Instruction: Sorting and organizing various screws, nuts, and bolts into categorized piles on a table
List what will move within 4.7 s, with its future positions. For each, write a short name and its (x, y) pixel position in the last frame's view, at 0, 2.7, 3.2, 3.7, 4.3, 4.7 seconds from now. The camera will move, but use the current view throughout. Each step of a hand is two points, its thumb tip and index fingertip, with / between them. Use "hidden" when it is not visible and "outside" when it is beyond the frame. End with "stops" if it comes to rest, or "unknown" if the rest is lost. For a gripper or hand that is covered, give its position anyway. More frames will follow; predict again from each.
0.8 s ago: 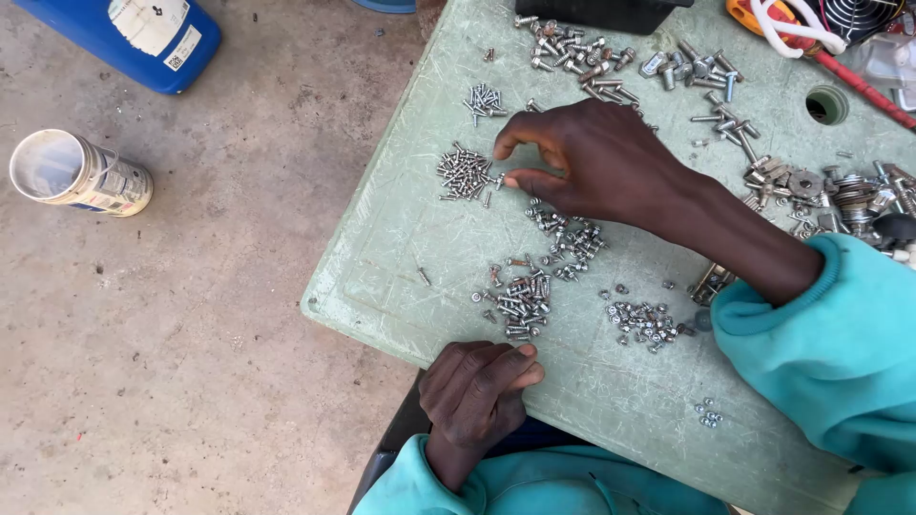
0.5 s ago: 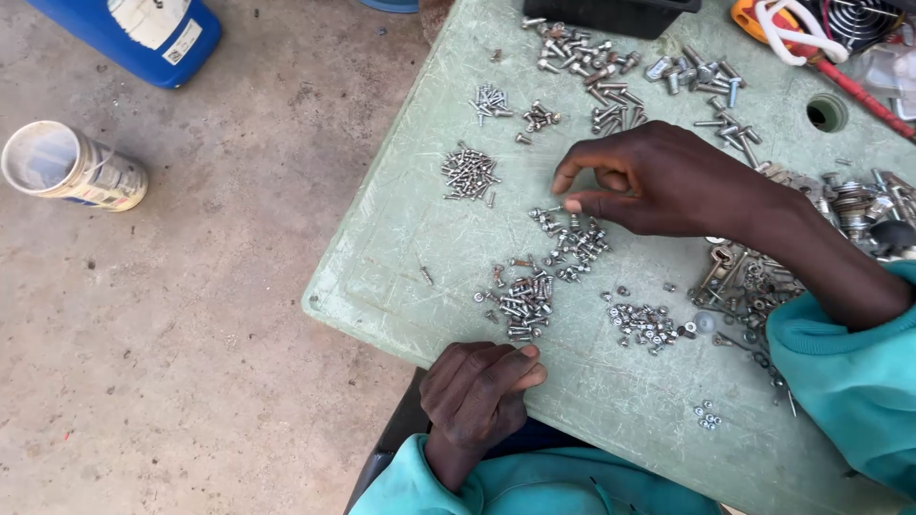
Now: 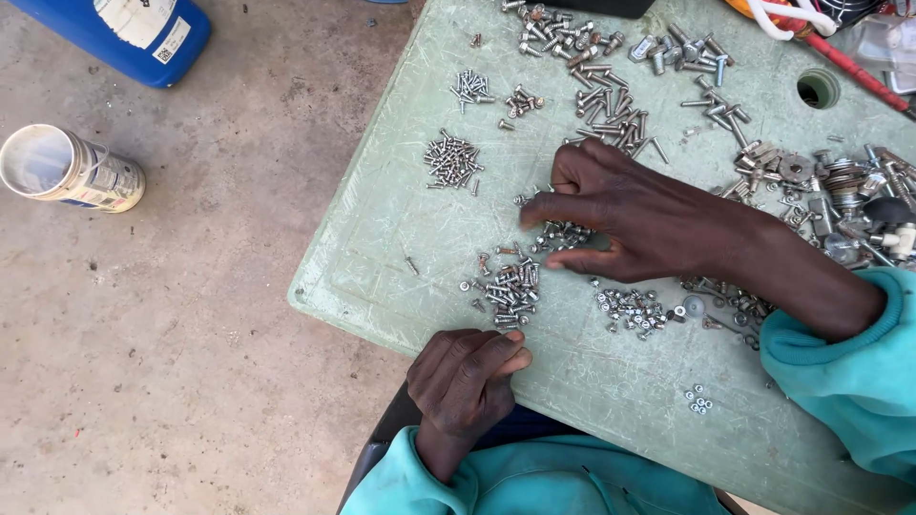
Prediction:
bunch of medium screws, some rusty: (511, 288) hidden (382, 260) (391, 266) (379, 276) (379, 276)
bunch of small shiny nuts: (633, 309) (633, 309) (633, 309) (633, 309) (655, 325) (594, 327)
left hand: (522, 350)/(518, 339) (441, 237)/(429, 248) (441, 238)/(424, 247) (468, 254)/(437, 243) (718, 387)/(693, 281) (657, 334)/(667, 326)

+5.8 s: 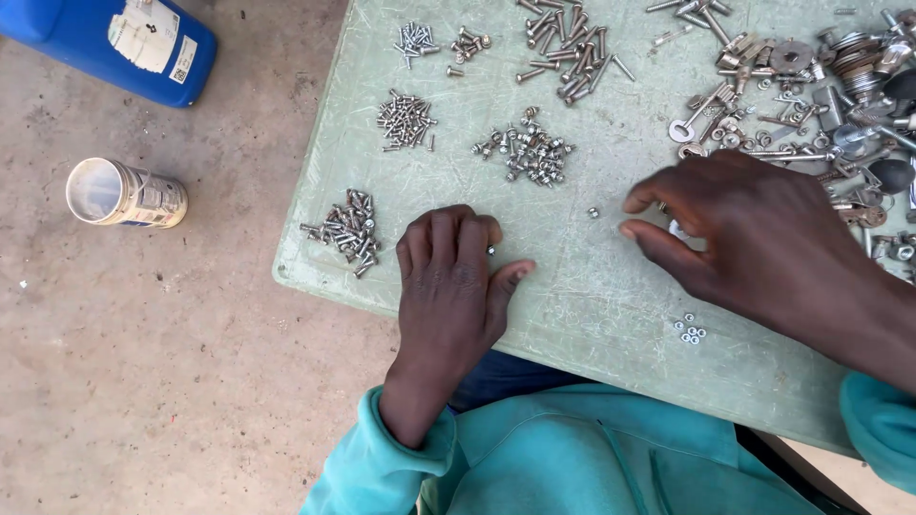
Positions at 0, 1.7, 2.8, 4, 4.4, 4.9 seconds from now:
bunch of small shiny nuts: (490, 250) hidden hidden (443, 260) stops
small thin silver screw: hidden hidden hidden (744, 125) (695, 185) (645, 244)
left hand: (518, 261)/(493, 242) (495, 170)/(532, 144) (492, 169)/(494, 159) (786, 125)/(790, 111) (690, 165)/(703, 156) (637, 235)/(651, 236)
right hand: (636, 235)/(640, 212) outside/(866, 270) (717, 290)/(697, 273) (879, 141)/(838, 133) (789, 79)/(776, 65) (758, 92)/(761, 69)

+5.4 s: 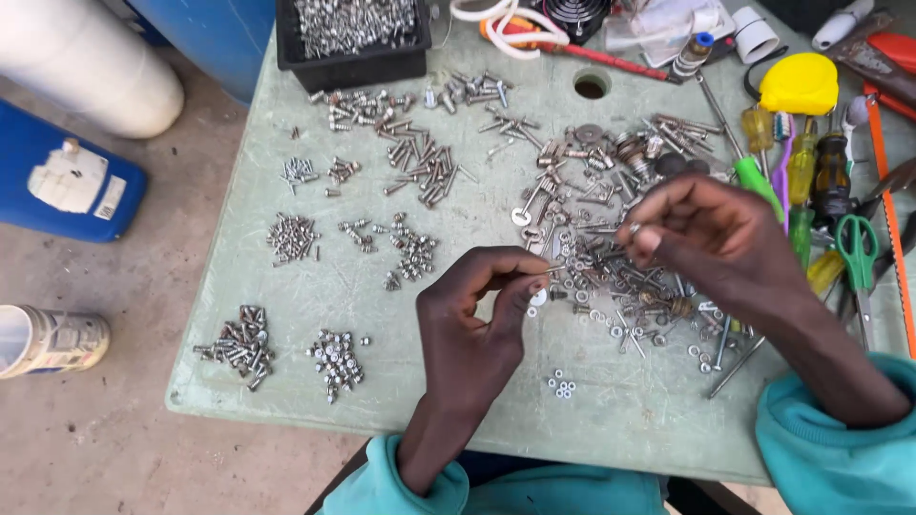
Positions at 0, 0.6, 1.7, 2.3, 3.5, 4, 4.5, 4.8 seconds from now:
small thin silver screw: (552, 267) hidden (452, 319) stops
small silver nut fastener: (634, 229) (588, 258) (588, 269) (598, 277) hidden hidden hidden hidden
left hand: (537, 271)/(543, 270) (566, 264)/(576, 268) (552, 279)/(566, 288) (549, 313)/(553, 302) (554, 305)/(556, 285) (555, 299)/(561, 283) (558, 301)/(565, 269) (556, 300)/(554, 287)
right hand: (637, 243)/(634, 228) (602, 269)/(593, 253) (611, 265)/(599, 277) (618, 261)/(612, 297) (618, 285)/(610, 304) (605, 260)/(600, 309) (609, 272)/(603, 296) (610, 271)/(607, 303)

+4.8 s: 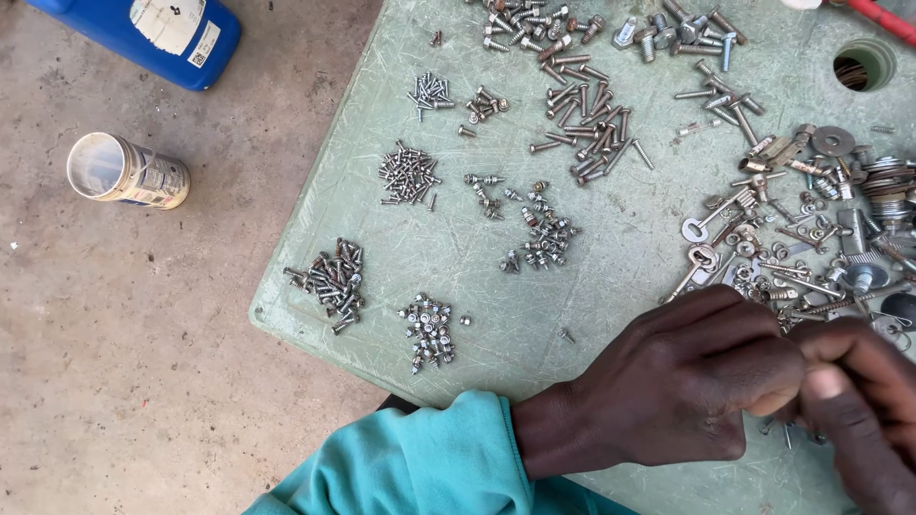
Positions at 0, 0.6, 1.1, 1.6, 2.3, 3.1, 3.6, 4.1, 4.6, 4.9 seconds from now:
left hand: (737, 389)/(760, 391) (731, 386)/(751, 397) (743, 394)/(750, 400) (732, 398)/(752, 403) (736, 399)/(755, 397) (725, 405)/(752, 410) (618, 361)/(664, 346) (535, 276)/(555, 248) (517, 269)/(544, 255) (522, 270)/(542, 256)
right hand: (820, 372)/(787, 400) (824, 373)/(791, 383) (816, 384)/(793, 365) (850, 369)/(784, 392) (816, 379)/(783, 362) (831, 377)/(779, 390) (852, 354)/(804, 375) (812, 365)/(781, 385) (799, 365)/(778, 389) (793, 369)/(773, 389)

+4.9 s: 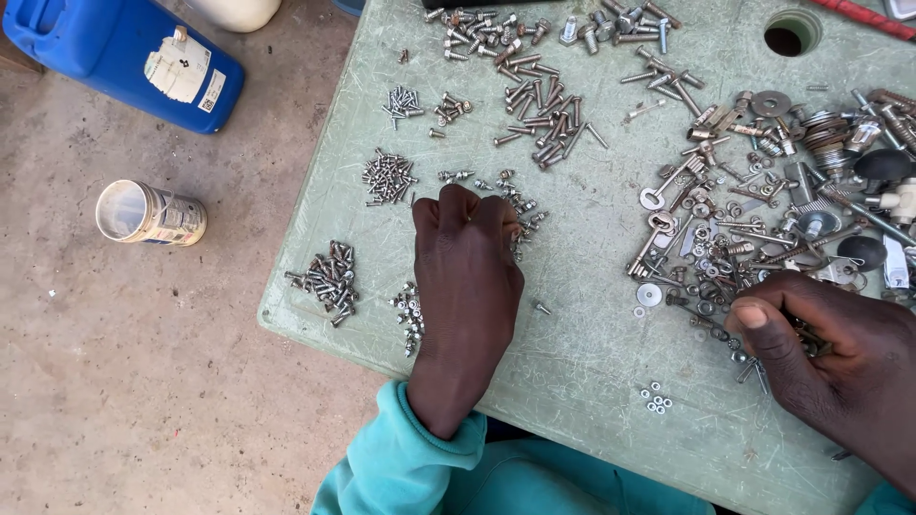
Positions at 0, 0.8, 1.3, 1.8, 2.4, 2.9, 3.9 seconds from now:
left hand: (495, 247)/(510, 232) (489, 258)/(496, 232) (481, 254)/(504, 239) (484, 243)/(505, 236) (493, 255)/(493, 241) (518, 255)/(517, 246) (467, 224)/(454, 178)

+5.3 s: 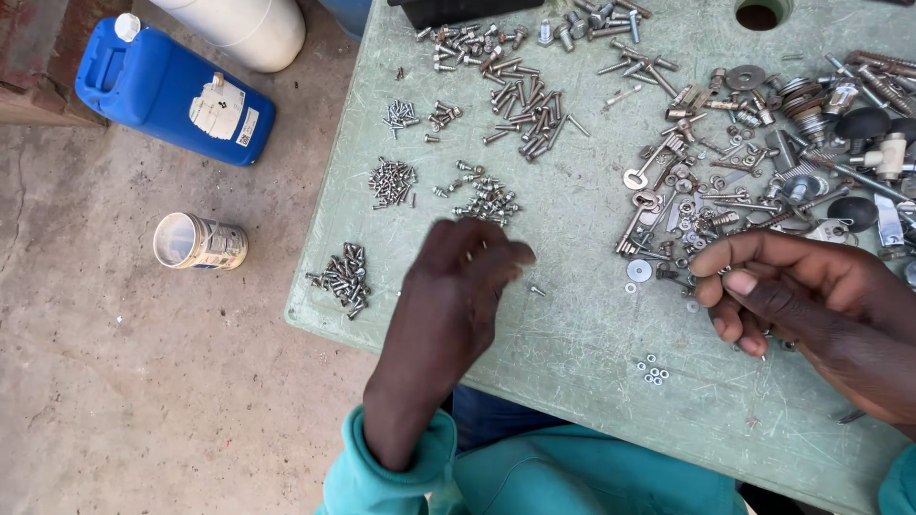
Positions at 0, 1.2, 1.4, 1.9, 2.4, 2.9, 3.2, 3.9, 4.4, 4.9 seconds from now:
small thin silver screw: (537, 289) (694, 276) (689, 276) (694, 285) (694, 297) (704, 304) hidden hidden hidden (681, 298)
small silver nut fastener: (723, 270) (711, 270) (700, 275) (707, 282) (701, 293) hidden hidden hidden (699, 316) (689, 298)
left hand: (511, 268)/(531, 250) (680, 287)/(682, 275) (675, 285)/(675, 280) (688, 292)/(688, 287) (690, 310)/(684, 302) (692, 312)/(684, 309) (689, 312)/(684, 311) (678, 309)/(677, 302) (685, 307)/(681, 303) (662, 279)/(672, 287)
right hand: (729, 282)/(691, 271) (715, 289)/(711, 263) (709, 287)/(708, 271) (714, 292)/(711, 277) (713, 301)/(703, 285) (715, 278)/(755, 316) (708, 292)/(734, 315) (699, 315)/(731, 331) (697, 323)/(724, 333) (696, 308)/(696, 294)

